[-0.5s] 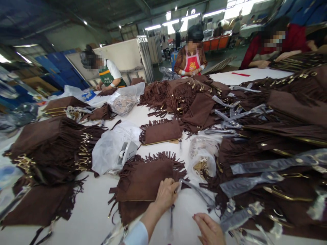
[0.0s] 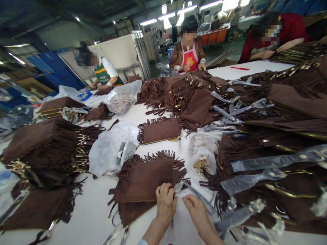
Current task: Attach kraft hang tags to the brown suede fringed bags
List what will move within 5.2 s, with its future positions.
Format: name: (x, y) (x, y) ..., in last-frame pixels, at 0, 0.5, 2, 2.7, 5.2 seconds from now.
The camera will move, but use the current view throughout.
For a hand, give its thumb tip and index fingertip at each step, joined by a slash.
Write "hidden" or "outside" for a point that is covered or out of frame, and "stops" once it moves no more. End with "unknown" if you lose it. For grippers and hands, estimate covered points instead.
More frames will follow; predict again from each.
kraft hang tag: (198, 234) (194, 230) (191, 223) hidden hidden
right hand: (184, 197)/(183, 203) (184, 196)/(183, 202) (179, 193)/(177, 198) (176, 201)/(175, 195) unknown

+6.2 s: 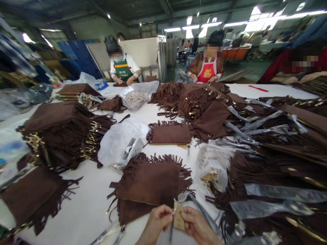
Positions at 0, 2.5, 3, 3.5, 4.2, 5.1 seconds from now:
brown suede fringed bag: (151, 182) (150, 182) (142, 183) (144, 184) (155, 131) (169, 132)
brown suede fringed bag: (135, 210) (135, 210) (135, 210) (135, 210) (135, 210) (148, 190)
kraft hang tag: (179, 218) hidden hidden hidden hidden (183, 143)
left hand: (174, 215)/(173, 218) (120, 197)/(121, 198) (112, 203)/(110, 201) (104, 204)/(110, 205) (117, 119)/(117, 123) (127, 203)/(123, 205)
right hand: (180, 212)/(182, 216) (162, 201)/(151, 194) unknown

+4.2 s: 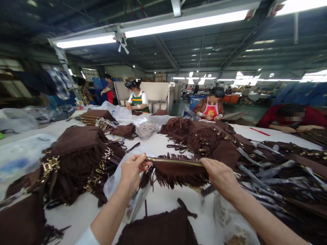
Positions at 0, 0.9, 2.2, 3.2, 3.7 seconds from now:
brown suede fringed bag: (158, 231) outside outside outside outside
left hand: (147, 156)/(145, 158) outside outside outside outside
right hand: (213, 169)/(201, 164) outside/(195, 241) unknown

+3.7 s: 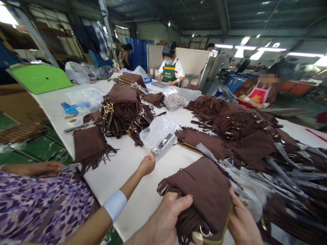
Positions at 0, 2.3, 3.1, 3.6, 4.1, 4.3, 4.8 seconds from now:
brown suede fringed bag: (201, 196) (177, 191) stops
kraft hang tag: hidden (229, 223) hidden hidden hidden outside outside
left hand: (191, 197)/(190, 187) (198, 219)/(193, 221) (210, 226)/(206, 231) (208, 235)/(206, 227) (213, 236)/(207, 243) (208, 226)/(209, 226) (205, 221)/(208, 220)
right hand: (225, 188)/(221, 186) (236, 232)/outside (215, 234)/(205, 229) (216, 235)/(208, 237) outside (223, 242)/outside (225, 233)/(218, 238)

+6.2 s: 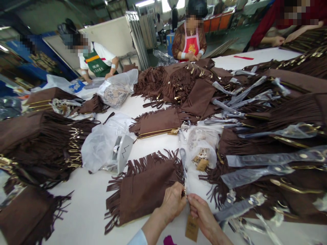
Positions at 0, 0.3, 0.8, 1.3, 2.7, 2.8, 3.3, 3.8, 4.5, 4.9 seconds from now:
kraft hang tag: (192, 228) (191, 227) (186, 229) (186, 227) (185, 225) (185, 225) (184, 224) (184, 226) (184, 223) (182, 223)
left hand: (182, 196)/(184, 195) (182, 196)/(184, 195) (181, 197)/(184, 196) (181, 198)/(184, 197) (177, 200)/(178, 198) (176, 200)/(178, 198) (177, 198)/(176, 200) (174, 200)/(176, 202) (172, 205)/(170, 208) (171, 203)/(169, 206)
right hand: (189, 196)/(188, 200) (188, 195)/(187, 197) (188, 196)/(188, 200) (186, 198)/(186, 196) (181, 196)/(183, 197) (181, 197)/(183, 198) (180, 197)/(182, 198) (181, 199)/(181, 198) (183, 206)/(178, 202) (179, 202)/(175, 205)

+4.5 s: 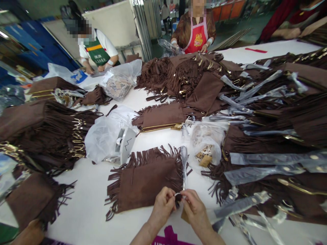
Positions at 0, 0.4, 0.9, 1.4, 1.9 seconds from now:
kraft hang tag: (185, 215) (184, 215) (185, 214) (180, 210) (185, 213)
left hand: (175, 198)/(172, 200) (174, 196)/(172, 199) (177, 202)/(179, 191) (177, 202)/(176, 204) (175, 202)/(173, 205)
right hand: (185, 200)/(180, 195) (181, 195)/(177, 198) (182, 198)/(178, 200) (186, 207)/(186, 203) (189, 206)/(190, 206)

